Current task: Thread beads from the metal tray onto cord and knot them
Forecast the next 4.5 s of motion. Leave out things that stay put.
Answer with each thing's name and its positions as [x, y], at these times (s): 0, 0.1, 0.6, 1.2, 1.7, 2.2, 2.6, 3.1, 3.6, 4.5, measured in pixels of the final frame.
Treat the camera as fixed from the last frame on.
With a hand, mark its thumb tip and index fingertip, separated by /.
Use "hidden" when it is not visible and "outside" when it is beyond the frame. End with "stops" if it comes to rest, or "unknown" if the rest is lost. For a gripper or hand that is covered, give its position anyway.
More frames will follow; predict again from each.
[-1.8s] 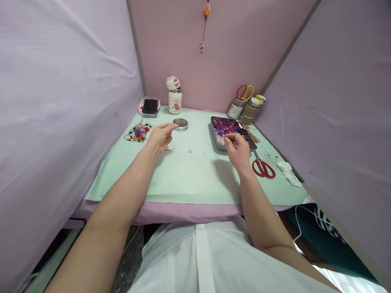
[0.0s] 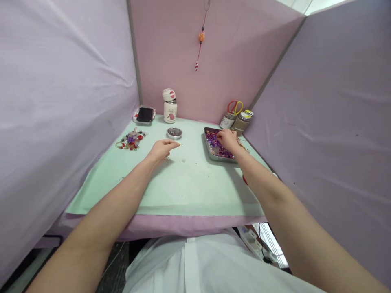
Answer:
small dark red bead: hidden hidden hidden [192, 141] [185, 147] [185, 147] [185, 148] [185, 148] [185, 148] hidden
right hand: [220, 137]/[218, 138] [219, 138]/[216, 141] [217, 140]/[215, 141] [193, 140]/[193, 137] [186, 147]/[188, 146] stops

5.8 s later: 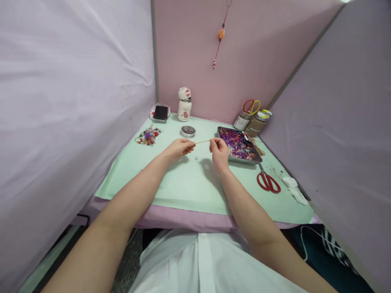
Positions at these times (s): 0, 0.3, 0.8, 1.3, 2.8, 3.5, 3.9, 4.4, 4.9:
thin tan cord: [203, 142] [202, 143] [207, 144] [196, 149] [200, 149] [200, 148] [200, 148] [199, 149] [196, 149]
left hand: [197, 144]/[194, 147] [196, 145]/[193, 148] [197, 146]/[193, 149] [199, 147]/[196, 151] [201, 149]/[199, 151] [201, 150]/[200, 150] [201, 151]/[200, 151] [201, 150]/[199, 151] [196, 147]/[194, 147]
right hand: [212, 139]/[211, 142] [227, 135]/[225, 138] [242, 137]/[240, 138] [198, 150]/[197, 148] [202, 147]/[200, 149] [201, 145]/[201, 149] [201, 146]/[200, 149] [200, 147]/[200, 149] [199, 150]/[199, 151]

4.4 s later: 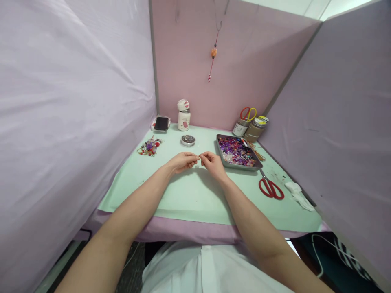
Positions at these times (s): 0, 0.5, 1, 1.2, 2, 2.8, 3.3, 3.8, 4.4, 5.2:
left hand: [201, 159]/[199, 160] [196, 156]/[194, 157] [195, 161]/[197, 163] [196, 160]/[199, 162] [198, 157]/[201, 159] [200, 158]/[202, 159] [199, 155]/[199, 156] [200, 156]/[202, 156] [198, 154]/[199, 153] [196, 152]/[196, 152]

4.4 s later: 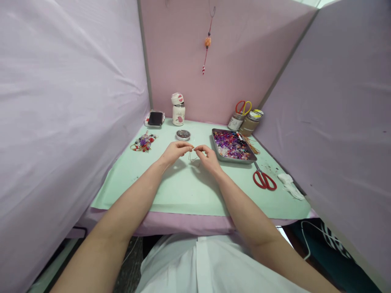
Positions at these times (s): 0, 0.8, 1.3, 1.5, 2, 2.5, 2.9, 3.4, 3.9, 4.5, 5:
thin tan cord: [191, 155] [192, 153] [188, 153] [188, 153] [191, 156] [186, 155] [184, 156] [188, 156] [190, 156] [194, 158] [199, 156]
left hand: [193, 149]/[193, 148] [191, 147]/[190, 147] [193, 149]/[192, 150] [192, 148]/[191, 149] [192, 148]/[191, 148] [191, 148]/[189, 150] [189, 145]/[187, 147] [191, 145]/[191, 145] [193, 147]/[192, 147] [195, 153]/[197, 153] [197, 157]/[197, 157]
right hand: [198, 151]/[195, 151] [198, 155]/[198, 151] [189, 158]/[185, 160] [191, 157]/[185, 157] [196, 155]/[187, 153] [186, 161]/[182, 161] [181, 166]/[181, 168] [192, 157]/[194, 161] [192, 153]/[193, 158] [195, 150]/[195, 150] [208, 140]/[209, 142]

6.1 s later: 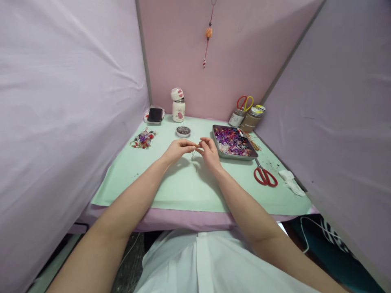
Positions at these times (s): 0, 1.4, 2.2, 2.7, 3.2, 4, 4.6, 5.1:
left hand: [196, 148]/[197, 146] [193, 143]/[193, 141] [194, 148]/[195, 148] [192, 147]/[193, 147] [195, 149]/[195, 150] [195, 150]/[193, 150] [190, 143]/[188, 145] [194, 149]/[195, 150]
right hand: [203, 141]/[202, 140] [197, 146]/[198, 148] [196, 147]/[196, 146] [201, 145]/[201, 147] [202, 142]/[204, 146] unknown

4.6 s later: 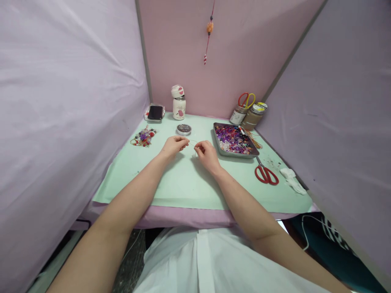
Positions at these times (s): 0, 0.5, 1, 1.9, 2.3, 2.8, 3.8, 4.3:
thin tan cord: [192, 144] [196, 149] [196, 150] [195, 149] [197, 149] [193, 149] [190, 151] [186, 152]
left hand: [191, 141]/[189, 142] [194, 147]/[195, 148] [194, 145]/[195, 146] [195, 147]/[195, 148] [195, 145]/[196, 146] [193, 142]/[192, 141] [192, 141]/[189, 142] [192, 144]/[189, 146]
right hand: [196, 148]/[196, 148] [198, 144]/[197, 146] [195, 146]/[196, 150] [198, 145]/[197, 146] [199, 144]/[199, 146] [200, 144]/[197, 144] [195, 150]/[188, 145] [184, 157]/[182, 157]

